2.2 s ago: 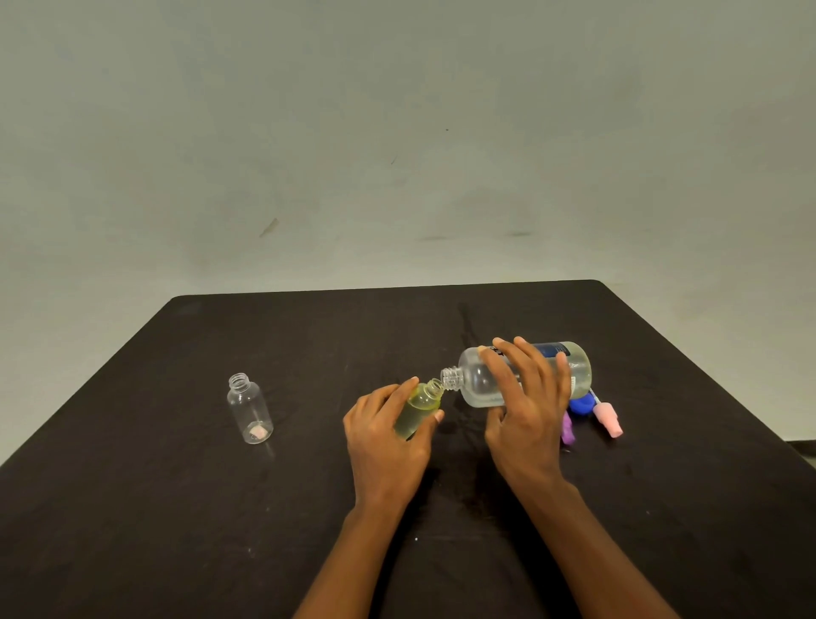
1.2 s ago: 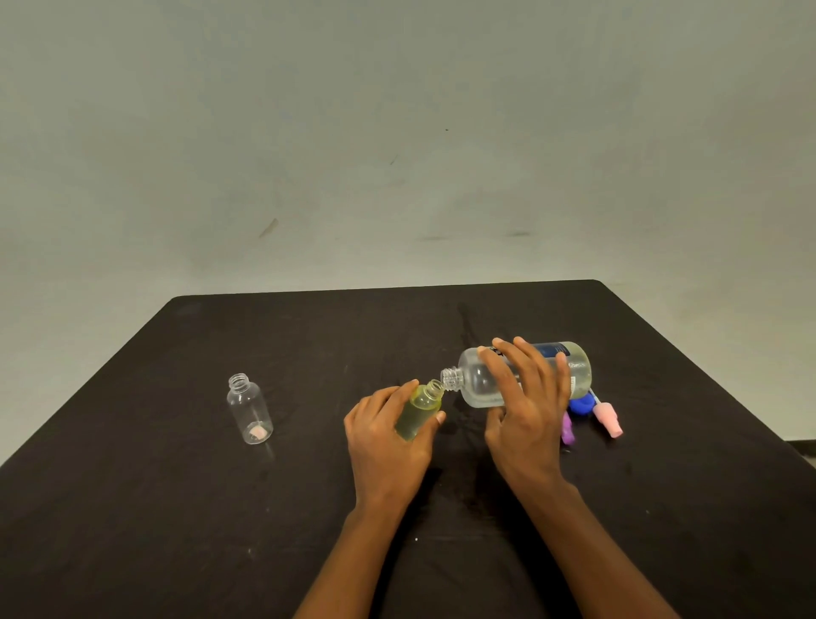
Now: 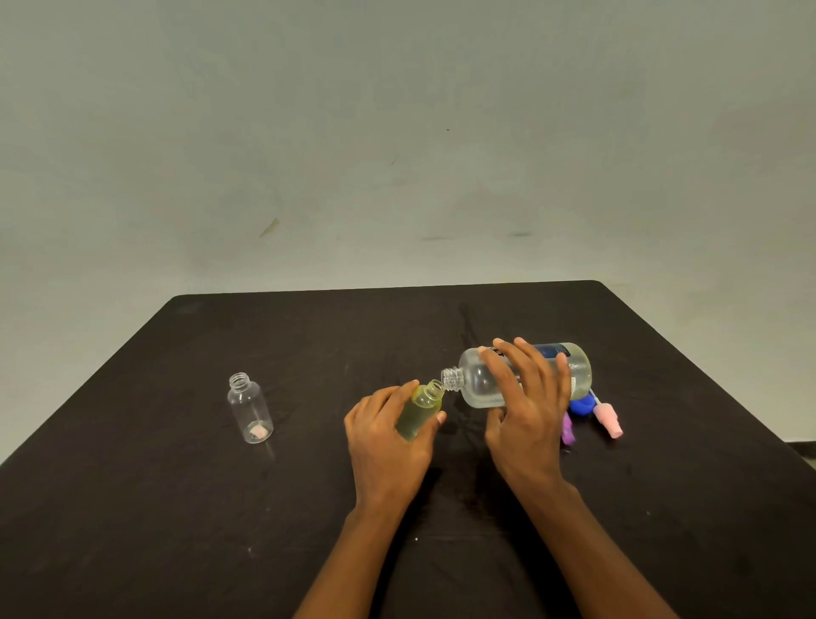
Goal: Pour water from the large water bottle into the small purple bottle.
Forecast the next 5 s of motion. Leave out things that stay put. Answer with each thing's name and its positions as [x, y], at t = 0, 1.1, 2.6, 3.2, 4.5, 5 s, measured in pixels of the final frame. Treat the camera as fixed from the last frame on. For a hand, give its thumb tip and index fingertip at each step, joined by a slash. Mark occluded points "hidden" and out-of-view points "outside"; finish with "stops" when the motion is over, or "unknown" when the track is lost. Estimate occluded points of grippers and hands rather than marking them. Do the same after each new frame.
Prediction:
small yellow-tinted bottle: [420, 410] [420, 409] [421, 409] [421, 410] [417, 404] [340, 379]
left hand: [443, 416]/[420, 383] [444, 415]/[420, 384] [445, 416]/[421, 383] [444, 418]/[420, 385] [442, 409]/[416, 380] [352, 375]/[334, 359]

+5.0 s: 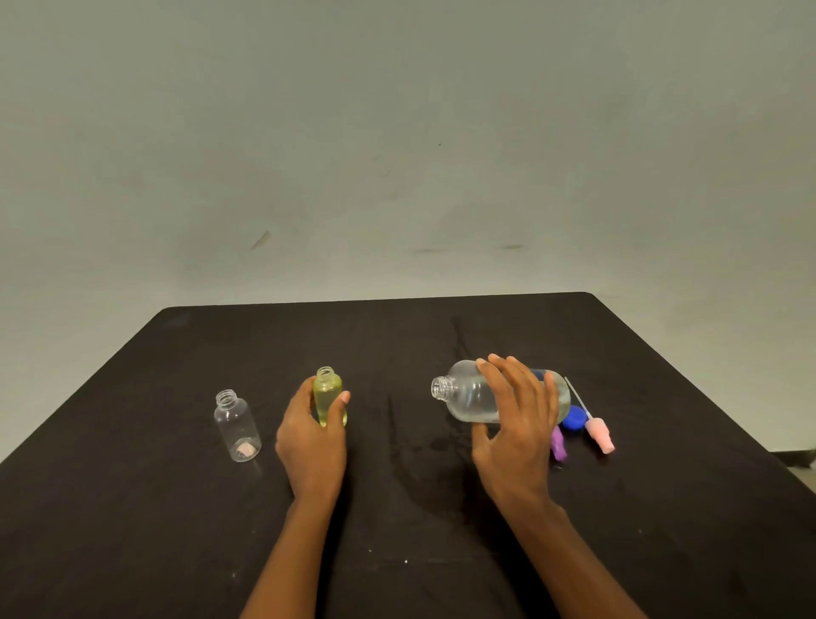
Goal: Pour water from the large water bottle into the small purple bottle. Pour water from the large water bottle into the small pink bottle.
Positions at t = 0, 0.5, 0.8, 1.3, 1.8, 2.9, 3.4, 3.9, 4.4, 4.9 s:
small clear bottle: [237, 426] [237, 426] [237, 426] [248, 420] [390, 410] [406, 419] stops
left hand: [342, 391]/[324, 375] [337, 414]/[288, 383] [288, 405]/[225, 391] [265, 410]/[224, 400] [413, 414]/[384, 378] [418, 432]/[409, 387] stops
right hand: [485, 421]/[483, 358] [482, 423]/[479, 364] [483, 425]/[481, 364] [480, 422]/[482, 364] [482, 424]/[483, 363] [498, 427]/[484, 365] [501, 427]/[480, 367] stops

